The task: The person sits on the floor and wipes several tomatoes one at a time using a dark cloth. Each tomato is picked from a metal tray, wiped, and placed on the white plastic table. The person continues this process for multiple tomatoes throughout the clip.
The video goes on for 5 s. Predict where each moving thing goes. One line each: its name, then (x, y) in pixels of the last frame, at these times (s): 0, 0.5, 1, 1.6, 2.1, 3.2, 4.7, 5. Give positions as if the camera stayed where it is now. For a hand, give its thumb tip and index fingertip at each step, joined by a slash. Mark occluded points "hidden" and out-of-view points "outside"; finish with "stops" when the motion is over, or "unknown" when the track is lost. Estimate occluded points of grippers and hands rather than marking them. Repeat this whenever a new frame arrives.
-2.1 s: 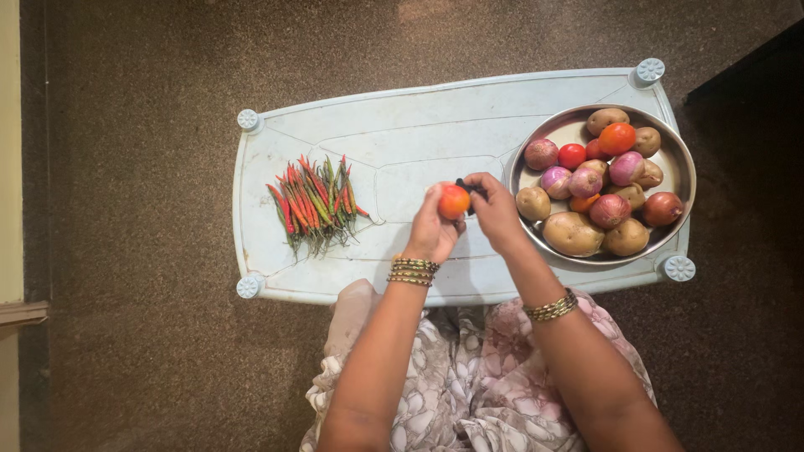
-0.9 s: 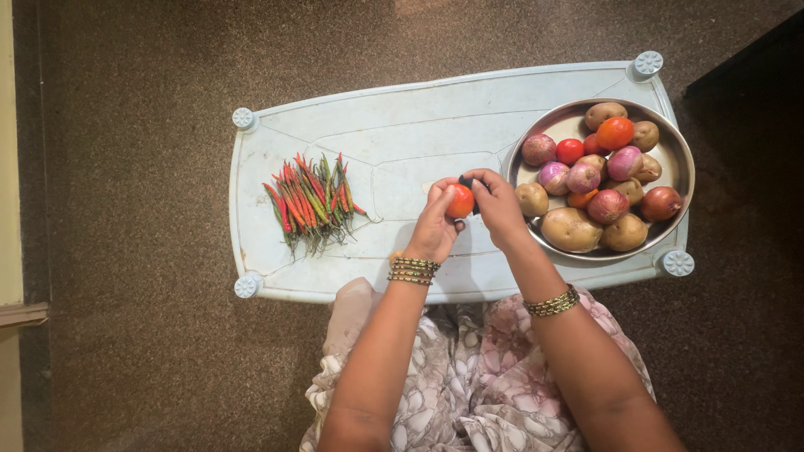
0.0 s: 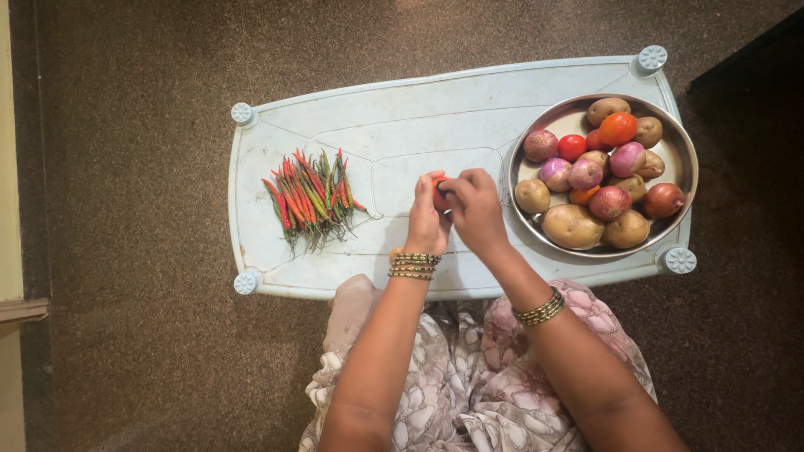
orange-red tomato: (438, 192) (449, 195) (431, 185) (454, 189) (434, 184) (434, 182) (456, 187) (459, 126)
dark cloth: (445, 191) (468, 186) (443, 202) (470, 183) (436, 200) (453, 191) (508, 178) (678, 139)
left hand: (421, 178)/(440, 174) (448, 183)/(446, 177) (417, 177)/(433, 177) (446, 182)/(449, 172) (413, 175)/(431, 168) (419, 174)/(424, 163) (469, 184)/(447, 171) (475, 125)/(453, 110)
right hand: (450, 195)/(446, 187) (467, 182)/(461, 178) (446, 205)/(444, 197) (473, 178)/(466, 171) (437, 209)/(436, 200) (451, 195)/(453, 184) (506, 171)/(505, 160) (703, 133)/(714, 122)

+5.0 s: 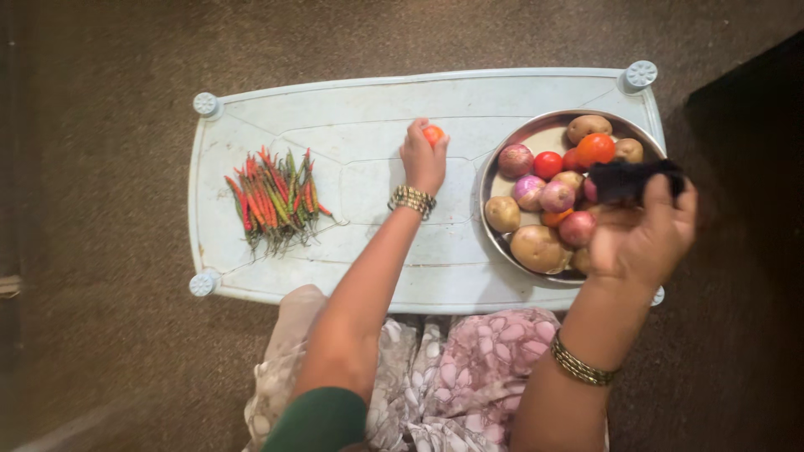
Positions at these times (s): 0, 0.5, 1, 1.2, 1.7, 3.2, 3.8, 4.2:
red tomato: (595, 149) (595, 149) (595, 149) (597, 147) (571, 138) (429, 206) (420, 197) (412, 199)
dark cloth: (632, 181) (691, 191) (739, 210) (748, 215) (735, 211) (443, 200) (402, 214) (400, 208)
left hand: (446, 138)/(424, 120) (505, 124)/(492, 92) (593, 164)/(600, 130) (603, 165)/(624, 131) (575, 153)/(590, 127) (419, 226)/(417, 183) (394, 205)/(406, 183) (388, 195)/(406, 188)
right hand: (656, 177)/(669, 167) (721, 197)/(729, 187) (780, 220)/(788, 207) (790, 227)/(795, 214) (773, 223)/(781, 210) (443, 204)/(442, 190) (407, 230)/(399, 223) (402, 225)/(395, 215)

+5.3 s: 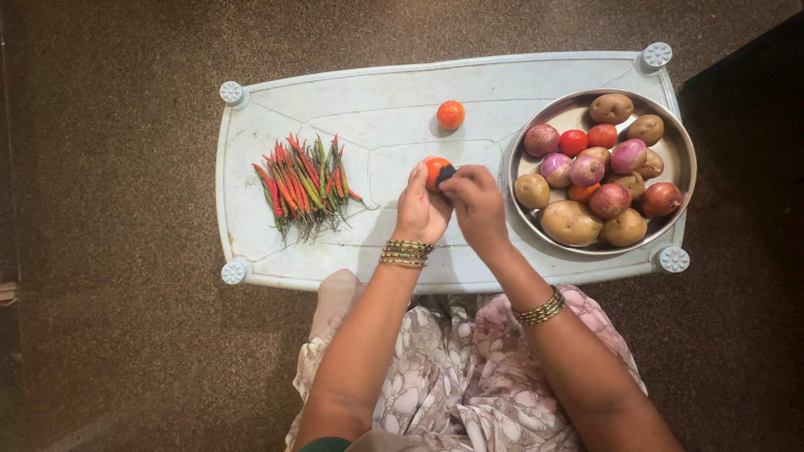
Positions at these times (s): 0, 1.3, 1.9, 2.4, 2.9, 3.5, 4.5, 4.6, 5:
red tomato: (435, 173) (456, 177) (444, 173) (453, 180) (441, 174) (458, 182) (436, 167) (437, 165) (456, 181)
dark cloth: (446, 177) (473, 163) (449, 173) (462, 168) (455, 168) (472, 165) (449, 168) (450, 166) (459, 164)
left hand: (419, 165)/(434, 159) (449, 168)/(457, 159) (428, 160)/(444, 154) (434, 163)/(451, 162) (431, 163)/(440, 160) (443, 170)/(452, 166) (424, 158)/(436, 152) (427, 158)/(442, 153) (448, 173)/(450, 165)
right hand: (449, 192)/(447, 184) (475, 168)/(467, 155) (451, 190)/(447, 178) (468, 167)/(462, 163) (454, 179)/(455, 170) (474, 170)/(472, 162) (444, 191)/(438, 179) (450, 183)/(444, 171) (472, 160)/(459, 161)

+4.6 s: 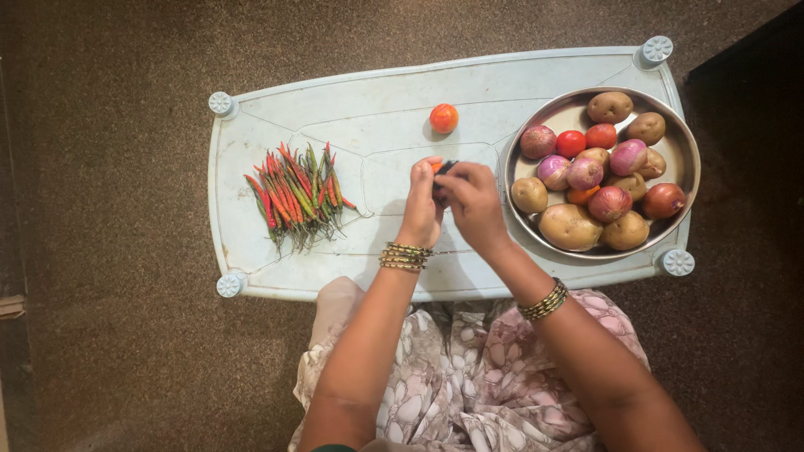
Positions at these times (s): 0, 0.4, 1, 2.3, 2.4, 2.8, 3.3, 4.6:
red tomato: (433, 173) (453, 188) (425, 175) (451, 197) (453, 197) (437, 180) hidden (471, 205)
dark cloth: (445, 175) (456, 171) (431, 184) hidden hidden (453, 181) hidden hidden
left hand: (422, 166)/(438, 160) (445, 180)/(447, 171) (404, 165)/(425, 161) (438, 172)/(456, 176) (444, 174)/(454, 175) (424, 172)/(427, 166) (444, 175)/(459, 174) (460, 187)/(476, 185)
right hand: (446, 192)/(439, 180) (468, 167)/(455, 168) (439, 195)/(437, 187) (454, 184)/(453, 176) (462, 174)/(459, 173) (455, 188)/(457, 180) (457, 188)/(453, 181) (477, 167)/(473, 165)

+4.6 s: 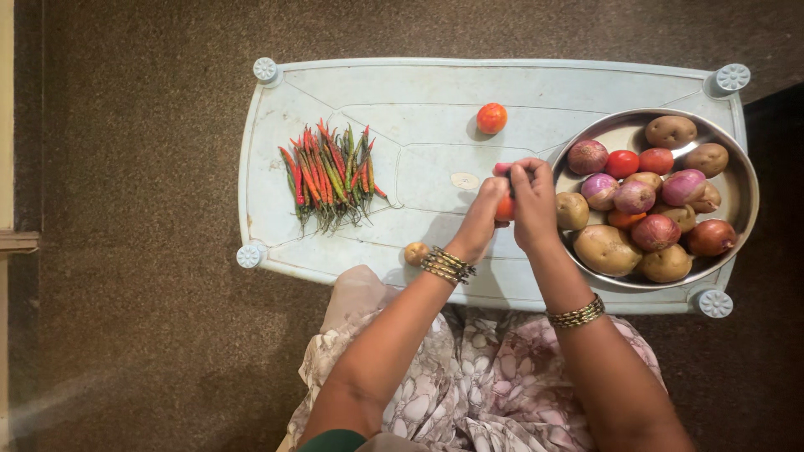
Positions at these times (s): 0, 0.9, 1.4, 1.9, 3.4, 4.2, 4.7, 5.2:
red tomato: (504, 206) (484, 192) (465, 180) (488, 191) (469, 174) (501, 195) (474, 179) (484, 183)
dark cloth: hidden (502, 181) (477, 187) (503, 178) (481, 185) (506, 174) (479, 183) (505, 177)
left hand: (496, 186)/(511, 187) (482, 183)/(483, 173) (450, 167)/(463, 165) (479, 175)/(489, 178) (455, 164)/(468, 159) (493, 181)/(500, 177) (455, 169)/(476, 171) (471, 169)/(481, 167)
right hand: (517, 168)/(513, 165) (507, 183)/(504, 173) (480, 200)/(478, 192) (509, 184)/(502, 173) (488, 195)/(486, 184) (516, 172)/(510, 168) (480, 200)/(479, 189) (505, 181)/(501, 173)

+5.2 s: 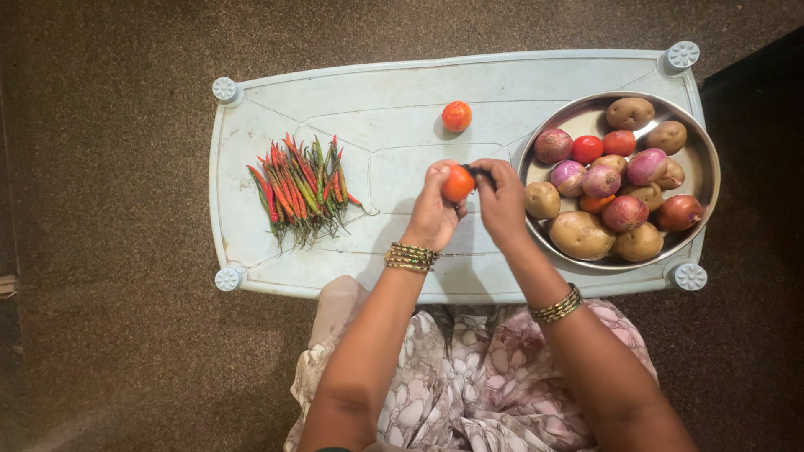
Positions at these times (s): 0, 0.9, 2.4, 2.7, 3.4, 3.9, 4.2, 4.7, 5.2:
red tomato: (457, 182) (460, 187) (454, 184) (439, 175) (449, 183) (469, 196) (457, 186) (465, 197) (386, 169)
dark cloth: (477, 175) (469, 173) (477, 174) (462, 195) (471, 189) stops
left hand: (442, 170)/(453, 167) (456, 177)/(459, 169) (441, 169)/(453, 165) (419, 164)/(440, 161) (438, 170)/(446, 169) (458, 176)/(469, 174) (445, 175)/(450, 173) (465, 190)/(462, 181) (371, 159)/(376, 158)
right hand: (478, 178)/(473, 170) (478, 174)/(471, 165) (470, 178)/(469, 166) (454, 198)/(453, 189) (465, 189)/(465, 179) (478, 183)/(473, 176) (477, 195)/(474, 177) (482, 186)/(476, 178) (475, 186)/(473, 174)

